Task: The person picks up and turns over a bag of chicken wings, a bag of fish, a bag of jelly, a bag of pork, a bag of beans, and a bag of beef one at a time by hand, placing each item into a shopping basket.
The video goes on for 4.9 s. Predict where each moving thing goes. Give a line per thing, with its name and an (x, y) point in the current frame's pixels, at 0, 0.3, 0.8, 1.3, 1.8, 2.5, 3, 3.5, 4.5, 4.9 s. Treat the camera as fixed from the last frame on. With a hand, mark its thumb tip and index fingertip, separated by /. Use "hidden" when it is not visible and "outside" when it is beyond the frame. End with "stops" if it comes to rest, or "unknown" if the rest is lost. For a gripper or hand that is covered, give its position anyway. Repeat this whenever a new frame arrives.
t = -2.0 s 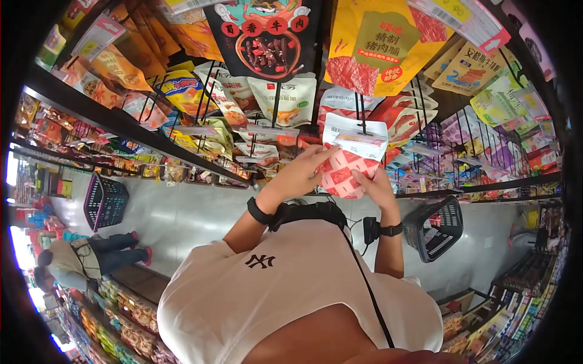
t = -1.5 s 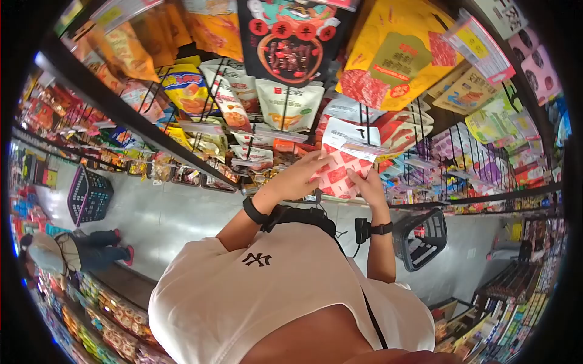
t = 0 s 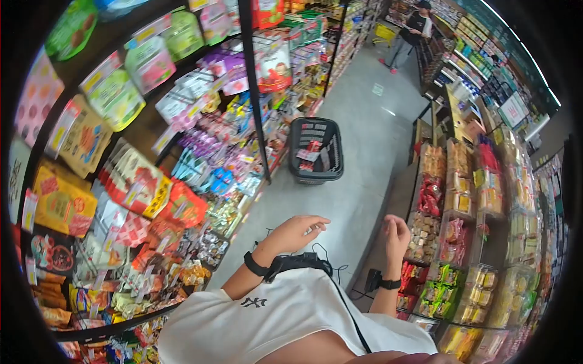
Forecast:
left hand: (318, 230)/(328, 220) (354, 208)/(360, 203) (406, 151)/(411, 151) (435, 125)/(437, 126) (417, 95)/(418, 95) (394, 64)/(392, 58) (384, 58)/(380, 53) (362, 62)/(357, 61) (348, 122)/(348, 127) (348, 113)/(347, 118)
right hand: (392, 219)/(387, 218) (400, 214)/(395, 214) (425, 166)/(420, 168) (446, 138)/(443, 140) (430, 105)/(428, 108) (401, 67)/(400, 71) (374, 61)/(374, 64) (343, 69)/(341, 72) (318, 153)/(316, 162) (312, 145)/(310, 146)

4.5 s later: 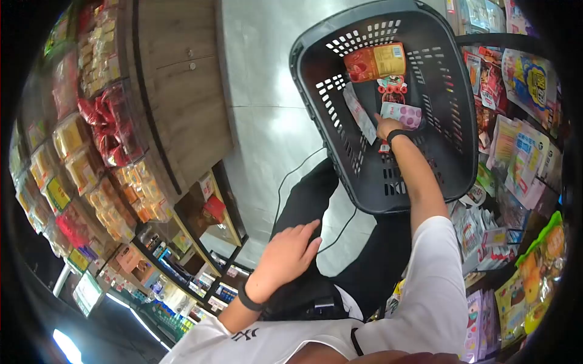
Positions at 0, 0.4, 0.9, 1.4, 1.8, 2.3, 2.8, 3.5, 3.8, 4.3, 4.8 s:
white pouch with purple dots: (401, 116) (413, 123) outside hidden outside outside (82, 344) hidden hidden hidden hidden
left hand: (318, 241)/(317, 222) (314, 287)/(318, 263) unknown
right hand: (381, 132)/(376, 111) (402, 143)/(404, 139) (366, 339)/(387, 311) unknown

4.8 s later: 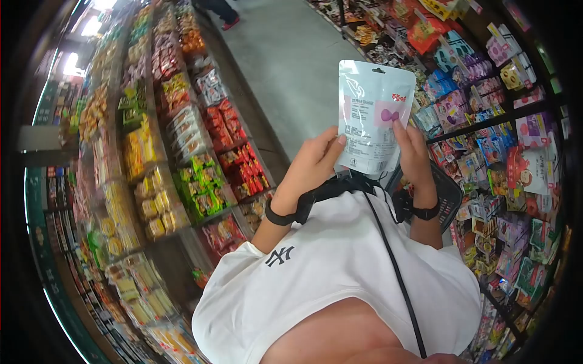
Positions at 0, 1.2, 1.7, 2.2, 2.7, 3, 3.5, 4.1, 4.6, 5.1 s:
white pouch with purple dots: (373, 117) (381, 6) (403, 5) (463, 31) (484, 61) (488, 58) (489, 51) (491, 52) (495, 54) (496, 55)
left hand: (343, 137)/(346, 141) (364, 21)/(359, 19) (381, 11)/(377, 7) (447, 34)/(452, 28) (475, 59)/(475, 50) (480, 59)/(477, 48) (481, 52)/(479, 40) (483, 52)/(481, 40) (488, 51)/(487, 39) (485, 52)/(486, 40)
right hand: (396, 122)/(391, 134) (398, 13)/(394, 22) (413, 20)/(405, 35) (456, 34)/(448, 40) (483, 63)/(476, 64) (488, 63)/(484, 65) (489, 58)/(485, 60) (492, 58)/(487, 62) (494, 61)/(491, 67) (493, 64)/(494, 71)

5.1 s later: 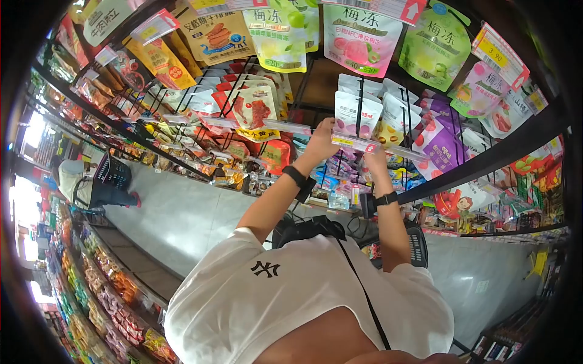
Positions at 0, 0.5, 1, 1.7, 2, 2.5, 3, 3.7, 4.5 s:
orange and gold snack pouch: hidden hidden hidden (364, 261) (364, 261) (364, 261) (364, 261) (365, 257) (384, 261)
left hand: (343, 141)/(335, 122) (321, 182)/(322, 171) (291, 207)/(297, 195) (320, 255)/(326, 243) (359, 281)/(362, 269) (378, 286)/(379, 276) (378, 273)/(378, 266) (361, 272)/(361, 267) (388, 279)/(393, 268)
right hand: (360, 139)/(364, 138) (366, 196)/(364, 191) (342, 227)/(342, 220) (366, 297)/(366, 288) (394, 320)/(394, 312) (400, 314)/(398, 309) (380, 281)/(378, 282) (356, 259)/(369, 258) (378, 268)/(387, 264)

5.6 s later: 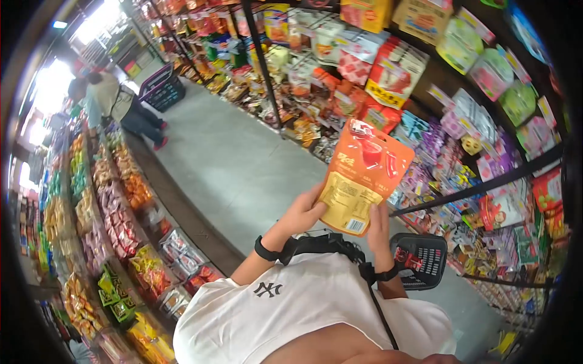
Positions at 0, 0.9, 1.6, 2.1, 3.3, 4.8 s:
orange and gold snack pouch: (364, 177) (258, 78) (213, 66) (216, 82) (294, 199) (190, 97)
left hand: (323, 203)/(333, 182) (251, 99)/(250, 95) (202, 83)/(208, 80) (202, 98)/(212, 92) (265, 206)/(280, 194) (186, 122)/(191, 102)
right hand: (364, 208)/(373, 193) (266, 99)/(267, 100) (214, 81)/(219, 85) (223, 97)/(229, 98) (289, 221)/(295, 219) (191, 120)/(200, 115)

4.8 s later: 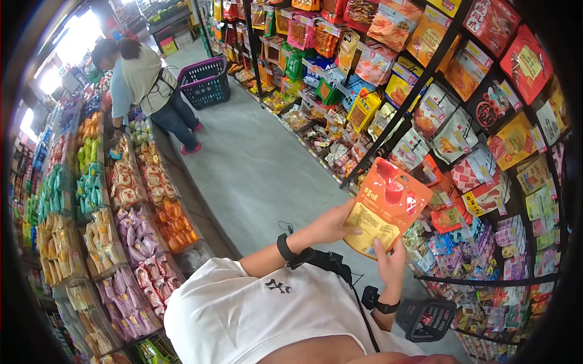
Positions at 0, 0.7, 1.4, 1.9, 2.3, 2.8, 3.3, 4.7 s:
orange and gold snack pouch: (385, 208) (420, 263) (437, 360) outside outside outside outside (451, 355)
left hand: (361, 232)/(364, 200) (393, 276)/(407, 256) (424, 357)/(436, 350) outside/(447, 362) (459, 359)/(464, 355) outside outside (433, 362)/(443, 356)
right hand: (378, 240)/(384, 232) (413, 289)/(419, 282) outside outside outside outside outside outside/(449, 359)

